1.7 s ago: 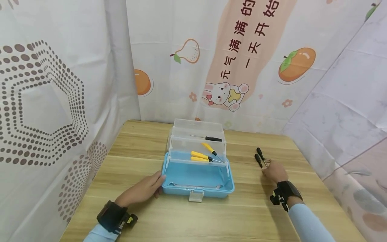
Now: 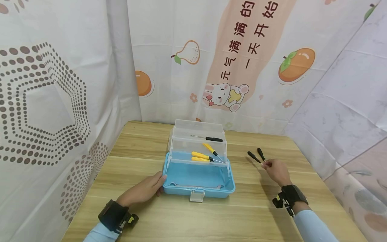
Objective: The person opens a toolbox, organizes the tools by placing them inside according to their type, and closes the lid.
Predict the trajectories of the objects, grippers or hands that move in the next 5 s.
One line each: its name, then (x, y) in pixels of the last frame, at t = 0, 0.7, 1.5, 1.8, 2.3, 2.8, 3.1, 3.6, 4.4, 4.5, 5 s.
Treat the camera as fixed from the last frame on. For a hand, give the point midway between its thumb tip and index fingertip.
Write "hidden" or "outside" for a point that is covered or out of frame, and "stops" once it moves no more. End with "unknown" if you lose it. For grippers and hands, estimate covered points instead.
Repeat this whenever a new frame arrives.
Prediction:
black-handled screwdriver: (255, 158) (253, 153) (252, 149) (251, 147) (249, 147) (247, 146) (246, 145) (244, 143) (242, 141) (241, 140) (237, 140)
right hand: (268, 167) (266, 162) (265, 158) (263, 156) (261, 156) (259, 155) (258, 154) (256, 152) (254, 150) (253, 149) (249, 148)

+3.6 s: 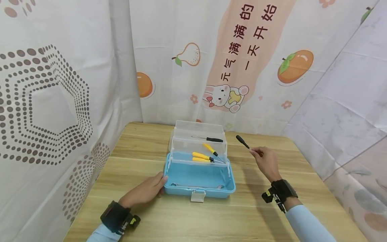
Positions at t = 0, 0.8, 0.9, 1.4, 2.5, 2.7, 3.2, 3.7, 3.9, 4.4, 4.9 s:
black-handled screwdriver: (244, 143) (242, 141) (241, 141) (237, 140) (225, 139) (221, 138) (214, 139) (210, 139) stops
right hand: (256, 152) (253, 150) (253, 149) (249, 148) (239, 145) (236, 143) (228, 142) (224, 141) (223, 142) (249, 146) (271, 167)

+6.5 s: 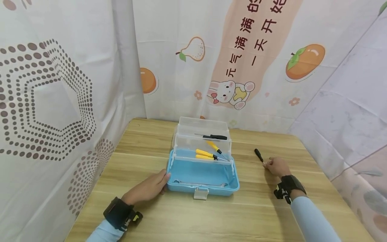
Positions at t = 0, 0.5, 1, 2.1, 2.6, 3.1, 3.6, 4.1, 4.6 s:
black-handled screwdriver: (261, 158) (262, 160) (265, 154) (258, 143) (255, 142) (251, 140) (249, 138) (246, 138) (242, 136)
right hand: (273, 169) (271, 168) (276, 164) (270, 151) (266, 150) (262, 148) (260, 146) (257, 145) (253, 142)

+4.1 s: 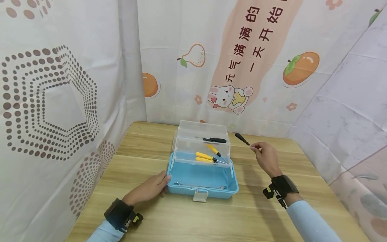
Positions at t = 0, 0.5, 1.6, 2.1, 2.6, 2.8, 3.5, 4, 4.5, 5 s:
black-handled screwdriver: (244, 141) (240, 139) (231, 137) (228, 136) (225, 136) (224, 136) (221, 136) (218, 137) (215, 138) (212, 137)
right hand: (256, 148) (252, 145) (244, 142) (241, 142) (238, 141) (237, 141) (234, 141) (232, 141) (229, 141) (227, 139)

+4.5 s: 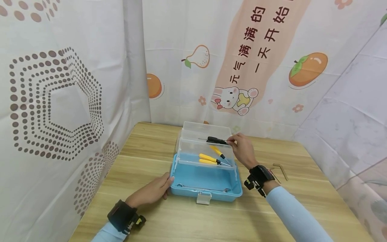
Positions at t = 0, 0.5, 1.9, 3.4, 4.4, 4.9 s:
L-shaped metal hex key: (275, 175) (275, 175) hidden (274, 174) (276, 168) (275, 164)
right hand: (233, 143) (231, 141) (252, 147) (285, 180) (284, 173) (284, 169)

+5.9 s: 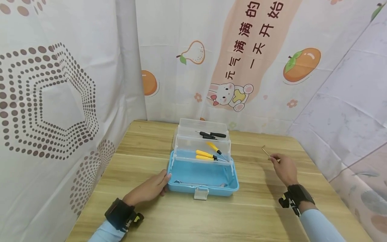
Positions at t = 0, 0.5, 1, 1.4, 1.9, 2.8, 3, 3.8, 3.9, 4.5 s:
L-shaped metal hex key: (267, 153) (262, 147) (262, 145) (258, 144) (257, 143) (251, 140) (250, 140) (243, 138) (241, 138) (238, 137)
right hand: (275, 158) (270, 151) (270, 150) (267, 149) (265, 148) (259, 144) (258, 144) (251, 142) (250, 141) (247, 140)

